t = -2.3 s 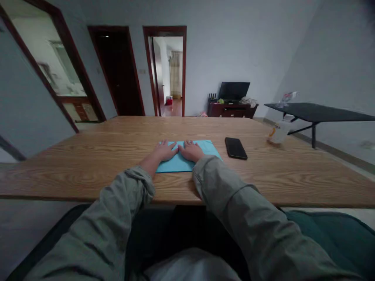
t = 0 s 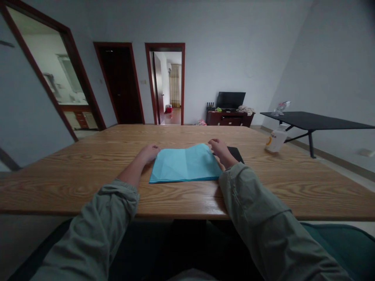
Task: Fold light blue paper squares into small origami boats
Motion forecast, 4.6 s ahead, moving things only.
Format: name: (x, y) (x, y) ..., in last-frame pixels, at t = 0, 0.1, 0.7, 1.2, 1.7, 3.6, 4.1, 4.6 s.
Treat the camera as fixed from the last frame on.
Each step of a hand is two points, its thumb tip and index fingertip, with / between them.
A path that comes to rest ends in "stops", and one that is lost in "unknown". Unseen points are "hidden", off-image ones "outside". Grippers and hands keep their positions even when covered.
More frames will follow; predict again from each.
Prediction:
light blue paper sheet: (186, 162) (186, 162) (183, 160) (178, 149) (177, 151) (187, 161) stops
left hand: (161, 149)/(160, 150) (162, 148)/(160, 148) (161, 145)/(160, 143) (151, 135)/(149, 132) (157, 132)/(156, 131) unknown
right hand: (209, 142)/(209, 142) (210, 142)/(209, 142) (210, 142)/(210, 142) (207, 143)/(206, 146) (200, 131)/(188, 137) (196, 155)/(198, 150) unknown

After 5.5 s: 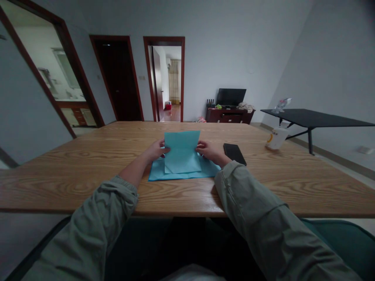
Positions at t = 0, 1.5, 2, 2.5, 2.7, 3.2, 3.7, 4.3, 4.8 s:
light blue paper sheet: (182, 152) (183, 163) (184, 162) (183, 144) (185, 140) (187, 139) (181, 142) (183, 153) (185, 156)
left hand: (172, 150)/(172, 144) (186, 163)/(184, 153) (189, 169)/(186, 153) (183, 148)/(180, 143) (183, 144)/(186, 142) (185, 144)/(182, 132) (168, 142)/(169, 135) (172, 156)/(175, 149) (179, 163)/(180, 156)
right hand: (195, 151)/(195, 148) (185, 158)/(184, 152) (185, 156)/(184, 150) unknown

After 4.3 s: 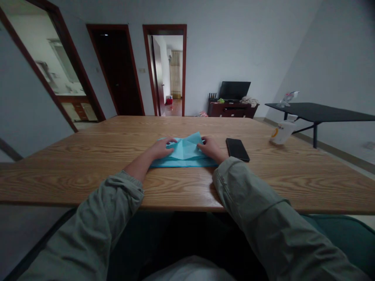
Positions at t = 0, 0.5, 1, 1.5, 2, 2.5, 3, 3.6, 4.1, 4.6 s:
light blue paper sheet: (185, 148) (188, 151) (188, 154) stops
left hand: (174, 150)/(177, 143) (181, 158)/(182, 151) (182, 162)/(184, 153) (182, 162)/(184, 152) (184, 163)/(187, 156) (184, 162)/(185, 158) (177, 153)/(179, 150) (174, 153)/(170, 148) (174, 152)/(169, 151) (174, 155)/(173, 154)
right hand: (198, 145)/(199, 142) (199, 147)/(203, 138) (197, 148)/(203, 140) (191, 154)/(188, 151) (190, 157)/(187, 154) (190, 163)/(187, 155) (196, 151)/(194, 151) stops

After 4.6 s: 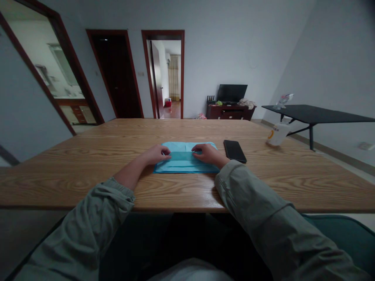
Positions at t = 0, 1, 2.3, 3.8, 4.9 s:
light blue paper sheet: (183, 155) (186, 156) (185, 154) (186, 151) (187, 135)
left hand: (171, 158)/(170, 156) (172, 157)/(170, 157) (171, 153)/(172, 150) (173, 158)/(171, 154) (186, 142)/(185, 136)
right hand: (195, 155)/(192, 152) (206, 154)/(208, 154) (203, 153)/(201, 153) (199, 150)/(202, 151) (192, 138)/(190, 138)

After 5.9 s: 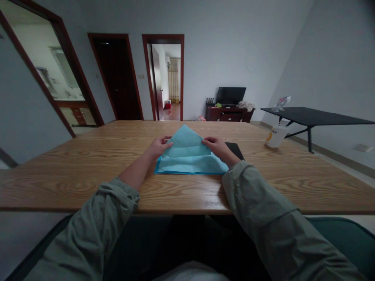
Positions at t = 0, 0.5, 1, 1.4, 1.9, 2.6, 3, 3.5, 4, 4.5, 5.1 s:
light blue paper sheet: (186, 144) (187, 146) (186, 152) (187, 156) (185, 156) (185, 157) (184, 157) (184, 155) (185, 155) stops
left hand: (175, 144)/(175, 139) (174, 147)/(174, 141) (173, 152)/(173, 147) (171, 168)/(174, 158) (171, 163)/(173, 157) (170, 166)/(174, 156) (171, 159)/(171, 158) (169, 154)/(170, 153) (173, 160)/(171, 156) stops
right hand: (201, 141)/(201, 144) (201, 144)/(201, 147) (201, 150)/(202, 149) (204, 155)/(204, 153) (201, 164)/(198, 155) (200, 166)/(198, 155) (199, 166)/(197, 156) (200, 157)/(199, 155) (200, 155)/(200, 154) (202, 153)/(200, 148) (205, 152)/(205, 150)

